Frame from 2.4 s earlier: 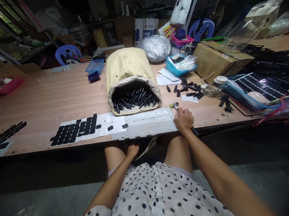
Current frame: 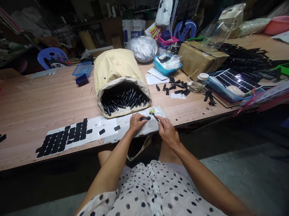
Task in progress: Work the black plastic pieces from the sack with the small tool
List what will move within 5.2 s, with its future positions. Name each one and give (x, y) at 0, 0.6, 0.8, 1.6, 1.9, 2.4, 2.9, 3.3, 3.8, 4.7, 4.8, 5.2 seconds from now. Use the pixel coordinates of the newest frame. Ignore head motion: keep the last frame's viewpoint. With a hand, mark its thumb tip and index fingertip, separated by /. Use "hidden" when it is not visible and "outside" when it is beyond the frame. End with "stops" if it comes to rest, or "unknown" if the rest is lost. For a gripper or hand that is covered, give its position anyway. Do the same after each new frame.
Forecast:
small yellow-tipped hammer: (159, 122) (157, 123) (168, 113) (173, 114) stops
black plastic piece: (145, 118) (146, 119) (146, 119) (149, 124) hidden hidden hidden hidden hidden hidden hidden hidden
left hand: (146, 120)/(146, 118) (146, 120)/(147, 119) (146, 121)/(147, 118) (147, 127)/(148, 126) (137, 146)/(138, 145) (138, 149)/(140, 147) (142, 153)/(144, 151) (147, 148)/(147, 142) (151, 150)/(157, 147) (110, 111)/(108, 109) (109, 111)/(108, 109) (112, 109)/(109, 106)
right hand: (159, 123)/(153, 117) (157, 123)/(151, 117) (166, 114)/(162, 109) (168, 112)/(168, 108) stops

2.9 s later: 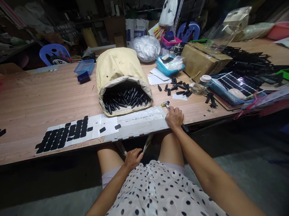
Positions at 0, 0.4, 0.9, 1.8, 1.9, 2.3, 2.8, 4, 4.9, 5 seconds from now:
black plastic piece: hidden hidden hidden hidden hidden (109, 106) (135, 118) (136, 121) stops
left hand: (142, 153)/(143, 151) (146, 148)/(147, 141) (150, 150)/(157, 147) (111, 109)/(109, 107) (110, 109)/(109, 107) (113, 107)/(110, 104) (136, 118)/(133, 117) (136, 122)/(137, 120) stops

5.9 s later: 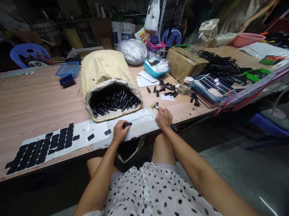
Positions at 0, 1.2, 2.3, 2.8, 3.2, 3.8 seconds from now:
small yellow-tipped hammer: (163, 116) (163, 116) (163, 116) (163, 117) (163, 116) (154, 125)
black plastic piece: (127, 125) (128, 125) (128, 126) (127, 127) (137, 122) (139, 121)
left hand: (127, 126)/(129, 124) (127, 126)/(129, 124) (128, 127)/(129, 124) (127, 128)/(127, 125) (136, 123)/(137, 122) (139, 122)/(139, 120)
right hand: (159, 113)/(159, 109) (159, 113)/(159, 109) (159, 113)/(159, 109) (159, 114)/(159, 109) (159, 113)/(158, 109) (153, 125)/(148, 120)

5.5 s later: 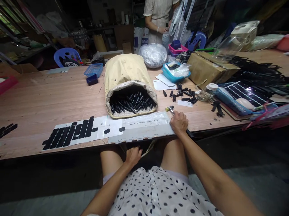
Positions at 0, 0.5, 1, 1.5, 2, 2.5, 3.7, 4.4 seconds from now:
small yellow-tipped hammer: (177, 119) (178, 119) (178, 120) (178, 120) (177, 120) (175, 121) (161, 132) (175, 120)
black plastic piece: hidden hidden hidden (131, 110) (144, 126) (149, 124) stops
left hand: (141, 149)/(141, 148) (183, 162)/(185, 157) (148, 110)/(147, 112) (134, 110)/(133, 112) (142, 128)/(143, 126) (148, 125)/(149, 123) (151, 125)/(152, 124) (151, 126)/(151, 124)
right hand: (173, 117)/(173, 113) (173, 117)/(173, 113) (173, 117)/(173, 113) (173, 117)/(173, 113) (173, 117)/(173, 112) (173, 120)/(170, 115) (160, 132)/(154, 126) (171, 116)/(170, 112)

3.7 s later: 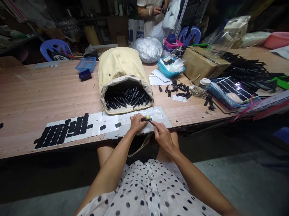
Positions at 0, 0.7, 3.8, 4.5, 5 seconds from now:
small yellow-tipped hammer: (157, 127) (170, 115) (172, 115) (170, 116) (170, 114)
black plastic piece: hidden hidden hidden (138, 103) (140, 121)
left hand: (147, 120)/(148, 119) (147, 121)/(147, 120) (183, 100)/(182, 90) (138, 106)/(138, 104) (140, 122)/(141, 120)
right hand: (156, 127)/(150, 121) (166, 112)/(166, 108) stops

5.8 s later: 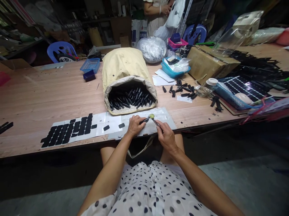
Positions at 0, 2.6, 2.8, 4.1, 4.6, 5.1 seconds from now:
small yellow-tipped hammer: (159, 127) (177, 118) stops
black plastic piece: hidden hidden hidden (123, 106) (146, 120) (150, 119)
left hand: (144, 123)/(146, 119) (146, 127)/(147, 126) (142, 146)/(143, 146) (125, 109)/(122, 107) (142, 121)/(145, 118) (148, 120)/(149, 119)

